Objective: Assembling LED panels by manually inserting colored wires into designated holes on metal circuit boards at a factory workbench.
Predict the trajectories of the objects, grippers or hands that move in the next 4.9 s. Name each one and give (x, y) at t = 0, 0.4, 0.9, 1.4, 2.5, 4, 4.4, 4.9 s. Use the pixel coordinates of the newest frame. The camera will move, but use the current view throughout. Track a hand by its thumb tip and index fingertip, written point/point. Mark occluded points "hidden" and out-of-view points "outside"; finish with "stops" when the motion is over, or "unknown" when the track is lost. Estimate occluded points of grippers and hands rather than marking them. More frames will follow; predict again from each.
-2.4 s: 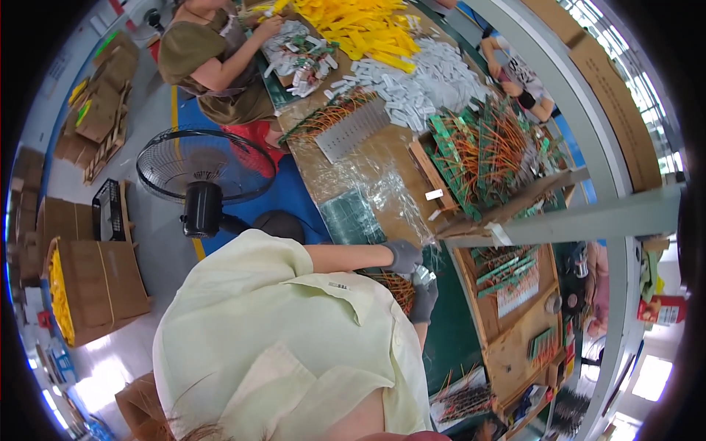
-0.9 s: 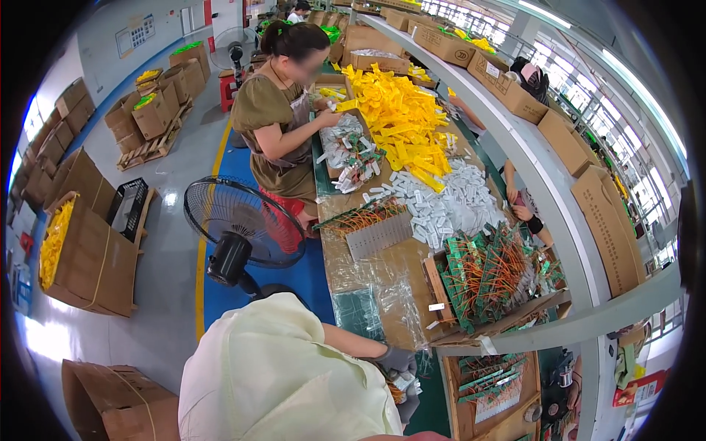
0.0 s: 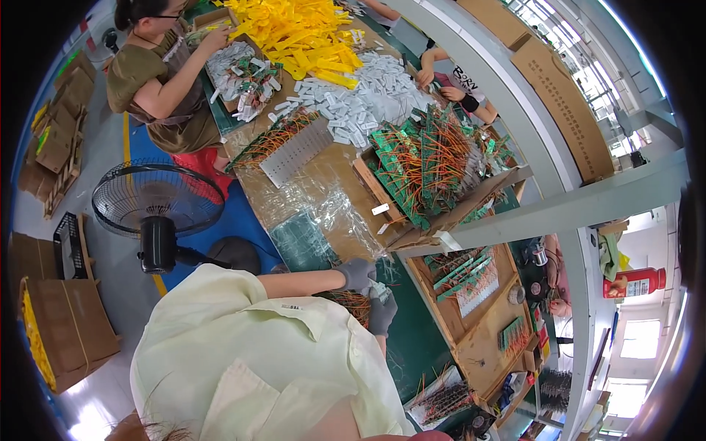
wide perforated white LED panel with orange wires and green boards: (292, 148) (292, 148) (292, 148) (292, 148) (292, 148) (300, 142) (302, 158) (342, 120)
left hand: (370, 284)/(372, 280) (373, 288)/(372, 289) (370, 280)/(367, 281) (369, 280)/(367, 278) (297, 175)/(301, 169) (294, 150)/(294, 134) (298, 141)/(296, 139) (326, 101)/(325, 104)
right hand: (374, 289)/(377, 285) (377, 293)/(377, 288) (374, 285)/(383, 287) (371, 285)/(379, 285) (490, 88)/(498, 85) (520, 112)/(535, 120) (454, 69)/(472, 67) (359, 139)/(379, 126)

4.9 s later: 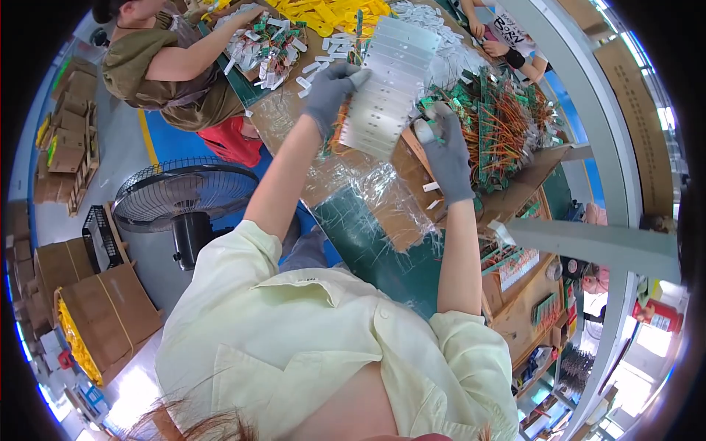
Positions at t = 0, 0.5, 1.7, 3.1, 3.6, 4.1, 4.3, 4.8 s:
wide perforated white LED panel with orange wires and green boards: (385, 88) (403, 207) (414, 234) (388, 258) stops
left hand: (368, 74)/(366, 77) (396, 212)/(398, 206) (405, 213)/(405, 217) (396, 267)/(405, 266) (400, 279)/(414, 270) (401, 271)/(409, 266) (406, 271)/(413, 265) (399, 270)/(407, 261)
right hand: (415, 126)/(436, 106) (420, 221)/(425, 215) (442, 253)/(447, 241) (445, 295)/(468, 280) (425, 287)/(430, 278) (430, 282)/(429, 273) (437, 281)/(442, 269) (431, 281)/(426, 278)

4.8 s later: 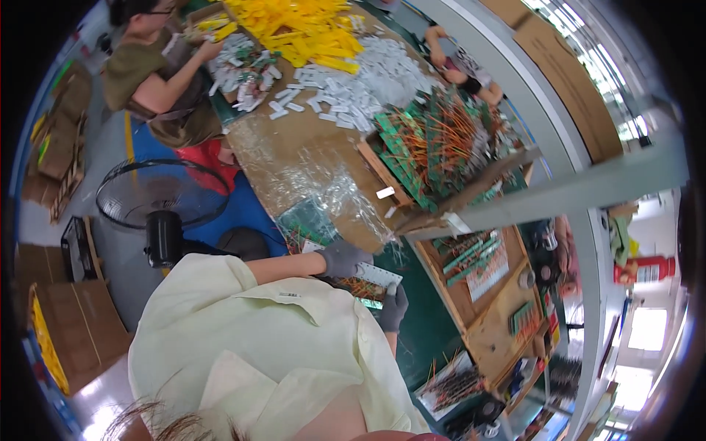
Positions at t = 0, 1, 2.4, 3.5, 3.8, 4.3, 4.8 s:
wide perforated white LED panel with orange wires and green boards: (353, 270) (345, 265) (345, 272) (344, 272) (345, 273) (346, 273) (334, 275)
left hand: (359, 272)/(368, 264) (376, 276)/(381, 275) (379, 280)/(384, 279) (371, 278)/(374, 277) (370, 279)/(374, 276) (367, 287)/(375, 285) (373, 281)/(366, 276)
right hand: (393, 284)/(388, 283) (393, 281)/(392, 274) (394, 283)/(391, 286) (385, 282)/(386, 286) (383, 284)/(385, 289) (384, 291)/(384, 292) (377, 284)/(380, 284)

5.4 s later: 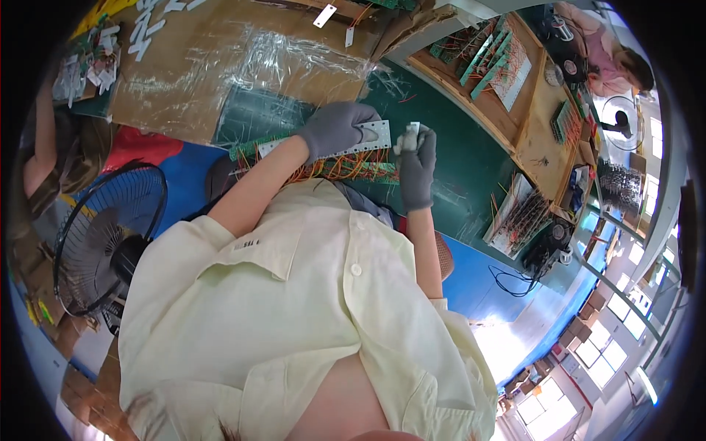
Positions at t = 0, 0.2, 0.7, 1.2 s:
left hand: (368, 138)/(373, 127) (368, 136)/(374, 126) (369, 151)/(371, 146) (370, 139)/(371, 134)
right hand: (404, 135)/(403, 132) (384, 139)/(385, 139) (384, 149)/(387, 149) (387, 139)/(387, 144)

